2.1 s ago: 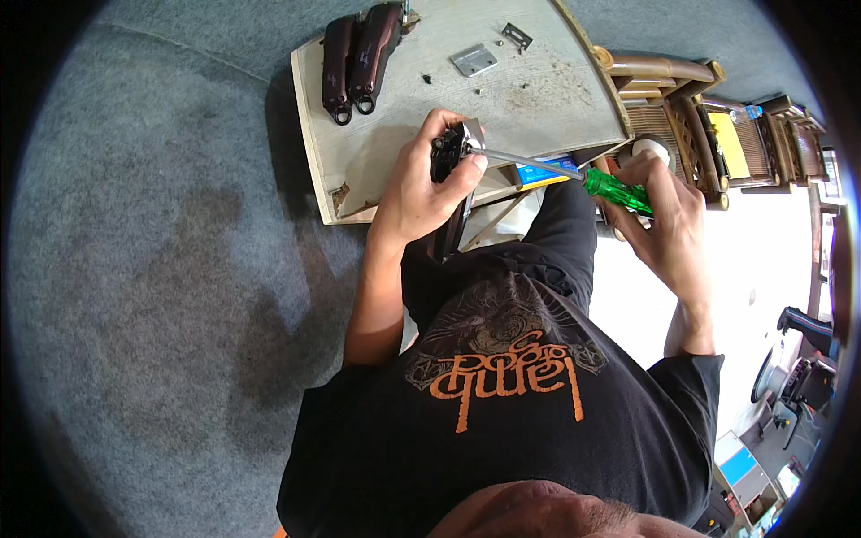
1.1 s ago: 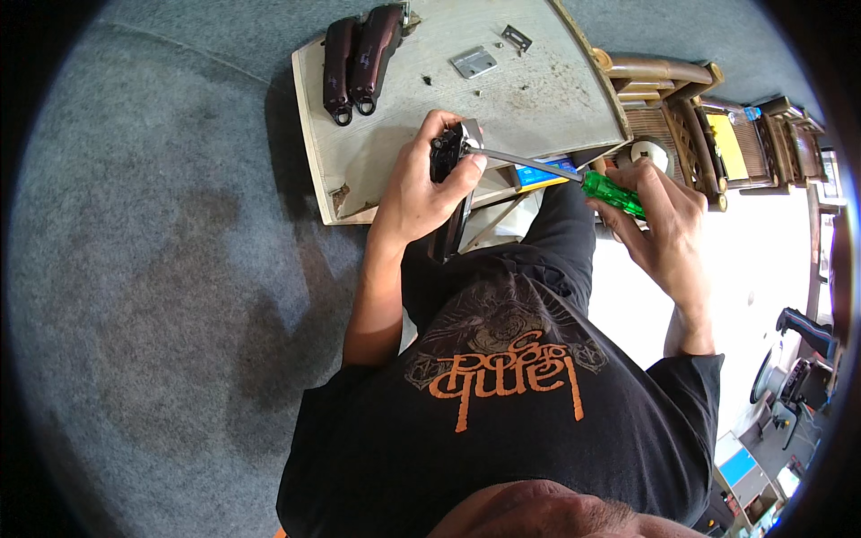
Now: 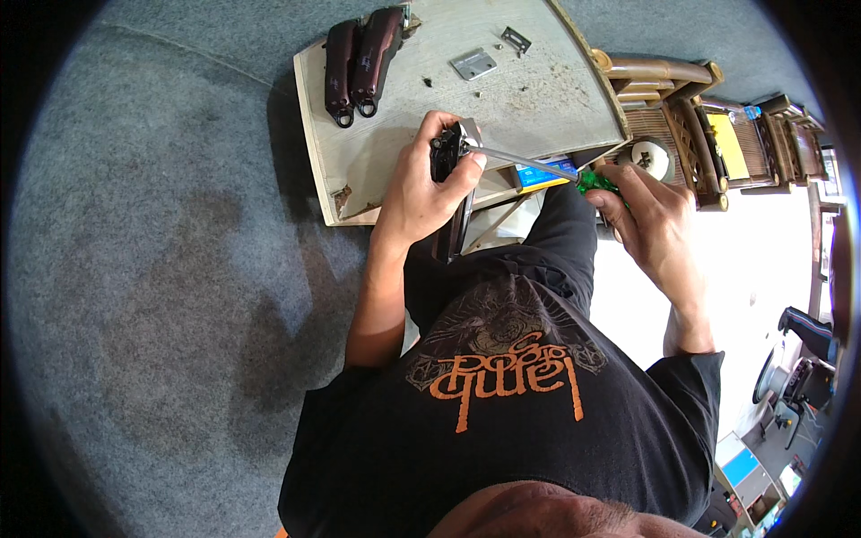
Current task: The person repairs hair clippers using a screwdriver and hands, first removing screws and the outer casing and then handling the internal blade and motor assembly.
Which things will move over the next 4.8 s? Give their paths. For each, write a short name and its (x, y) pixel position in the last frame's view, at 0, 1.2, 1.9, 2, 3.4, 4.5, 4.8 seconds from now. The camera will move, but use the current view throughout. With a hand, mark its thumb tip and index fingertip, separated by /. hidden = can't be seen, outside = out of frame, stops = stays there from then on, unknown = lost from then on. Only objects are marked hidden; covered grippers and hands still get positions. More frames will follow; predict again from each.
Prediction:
silver hair clipper: hidden (453, 188) (453, 188) (453, 188) (450, 186) (446, 188) (417, 173)
green-handled screwdriver: (581, 180) (581, 179) (578, 184) (579, 184) (576, 186) (550, 192) (558, 84)
right hand: (585, 202)/(607, 180) (581, 197)/(603, 176) (576, 200)/(603, 184) (576, 198)/(605, 182) (573, 206)/(593, 180) (557, 195)/(563, 222) (540, 88)/(556, 76)

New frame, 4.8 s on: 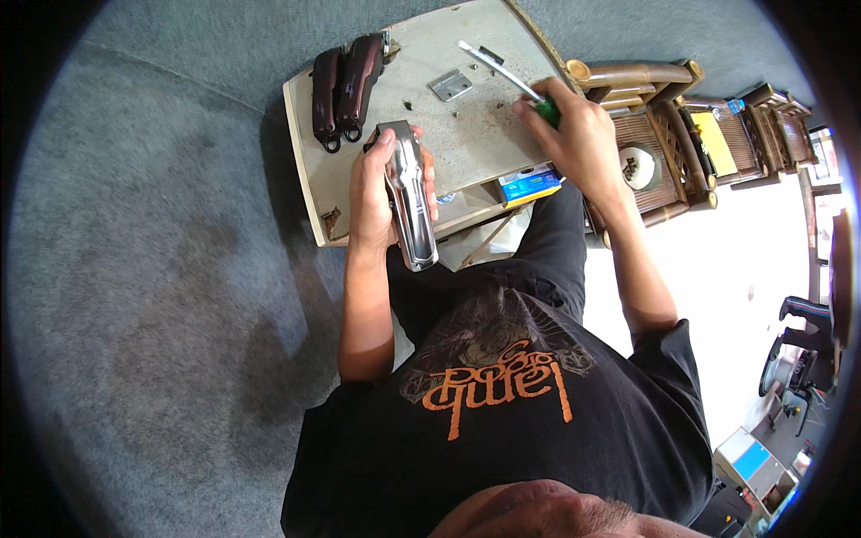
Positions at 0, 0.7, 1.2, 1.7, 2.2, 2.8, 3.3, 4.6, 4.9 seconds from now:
silver hair clipper: (408, 195) (395, 197) (396, 191) (388, 188) (398, 156) (406, 134) stops
green-handled screwdriver: (538, 101) (517, 94) (532, 85) (551, 74) (551, 71) (549, 72) (505, 164) (486, 169) (484, 166)
small screw: (499, 105) hidden hidden hidden hidden hidden (452, 173) hidden hidden
left hand: (379, 133)/(421, 135) (344, 135)/(416, 128) (337, 132)/(409, 118) (335, 149)/(388, 115) (332, 116)/(395, 92) (355, 108)/(417, 108) (336, 116)/(413, 107) (347, 115)/(422, 112) (347, 115)/(422, 114)
right hand: (521, 107)/(536, 93) (501, 107)/(514, 97) (513, 96)/(523, 93) (524, 84)/(521, 92) (524, 81)/(526, 90) (525, 83)/(520, 86) (463, 178)/(457, 175) (465, 186)/(467, 178) (460, 186)/(462, 186)

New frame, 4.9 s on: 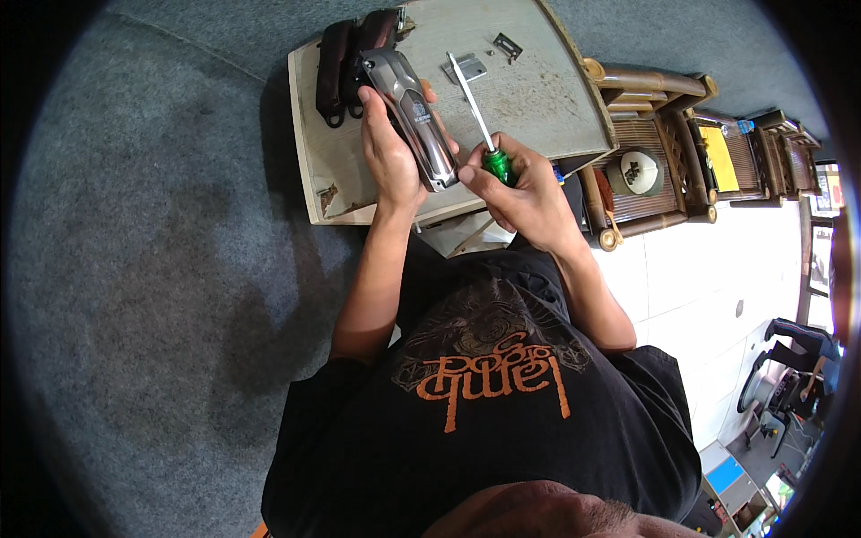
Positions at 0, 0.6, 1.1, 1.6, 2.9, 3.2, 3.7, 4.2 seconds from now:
silver hair clipper: (413, 118) (408, 112) (420, 85) (411, 81) (388, 78) (387, 78) (390, 77) (399, 73)
green-handled screwdriver: (492, 155) (494, 145) (495, 134) (504, 131) (543, 135) (536, 144) stops
left hand: (354, 89)/(432, 95) (350, 91)/(421, 77) (448, 95)/(436, 85) (441, 88)/(422, 83) (418, 81)/(404, 82) (420, 83)/(402, 83) (425, 84)/(406, 85) (437, 87)/(403, 74)
right hand: (466, 172)/(468, 173) (469, 159)/(460, 160) (467, 145)/(467, 140) (483, 134)/(480, 136) (552, 146)/(538, 125) (545, 155)/(529, 137) (545, 155)/(527, 138) (544, 162)/(535, 139)

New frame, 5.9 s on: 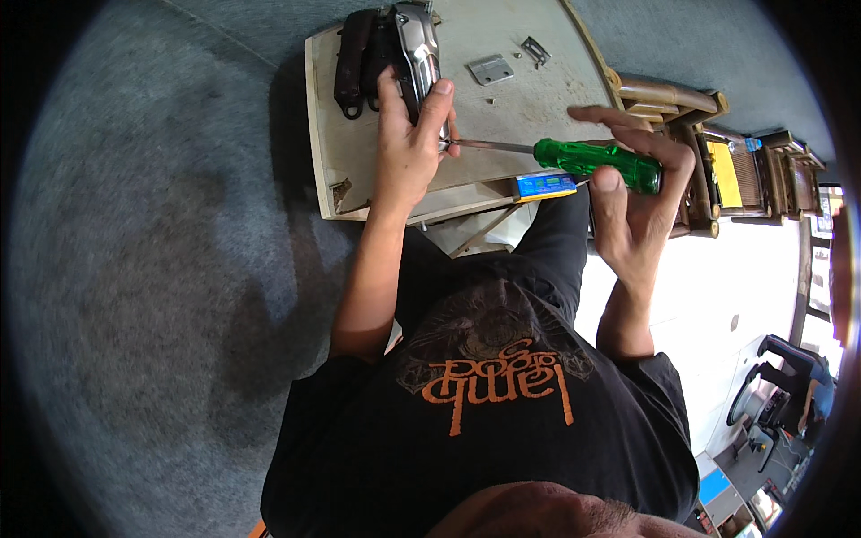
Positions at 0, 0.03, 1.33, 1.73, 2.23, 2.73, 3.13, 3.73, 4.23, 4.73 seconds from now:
right hand: (585, 162)/(621, 137) (586, 168)/(620, 142) (586, 170)/(624, 144) (583, 176)/(619, 149) (581, 197)/(621, 158) (573, 198)/(612, 162) stops

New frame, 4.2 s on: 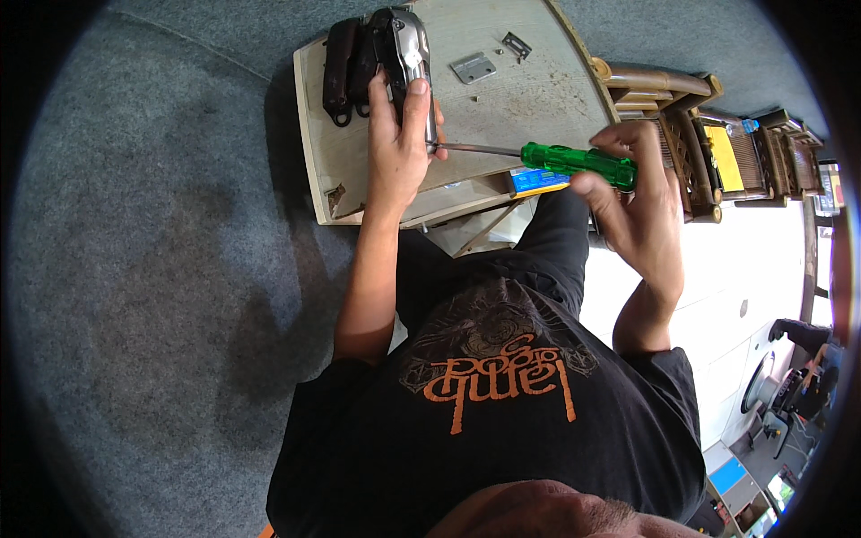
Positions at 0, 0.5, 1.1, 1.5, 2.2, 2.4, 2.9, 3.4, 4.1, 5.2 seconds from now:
green-handled screwdriver: (530, 155) (525, 156) (521, 162) (526, 154) (538, 166) (541, 170) (542, 62) (532, 59) (487, 116) (473, 133)
left hand: (418, 80)/(420, 73) (419, 80)/(420, 76) (418, 81)/(419, 74) (419, 80)/(419, 73) (417, 80)/(419, 76) (410, 79)/(416, 80) (409, 77)/(416, 84) (412, 80)/(419, 80) (399, 82)/(416, 78) (407, 84)/(413, 71)
right hand: (561, 182)/(607, 150) (558, 189)/(603, 147) (553, 198)/(596, 158) (555, 184)/(600, 147) (559, 190)/(576, 167) (563, 195)/(574, 177) (535, 68)/(539, 55) (527, 67)/(531, 54) (449, 134)/(450, 122) (444, 149)/(449, 127)

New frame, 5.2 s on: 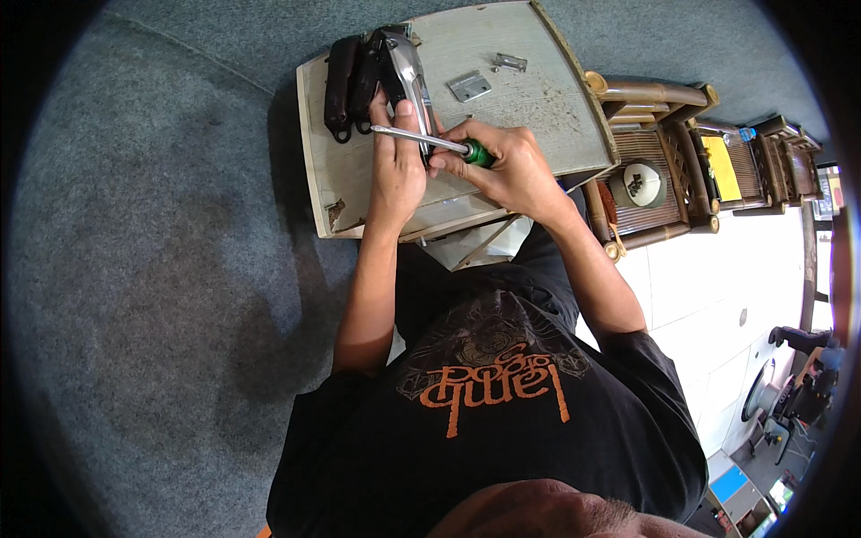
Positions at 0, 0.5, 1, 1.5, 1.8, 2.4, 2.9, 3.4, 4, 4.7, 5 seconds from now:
green-handled screwdriver: (468, 151) (466, 164) (463, 168) (468, 171) (467, 165) (464, 163) (462, 170) (457, 168) (458, 163) (454, 159) (455, 156)
right hand: (440, 166)/(445, 144) (450, 171)/(444, 149) (450, 173)/(445, 148) (456, 178)/(442, 152) (456, 176)/(444, 153) (456, 174)/(442, 153) (454, 178)/(445, 153) (451, 177)/(446, 153) stops

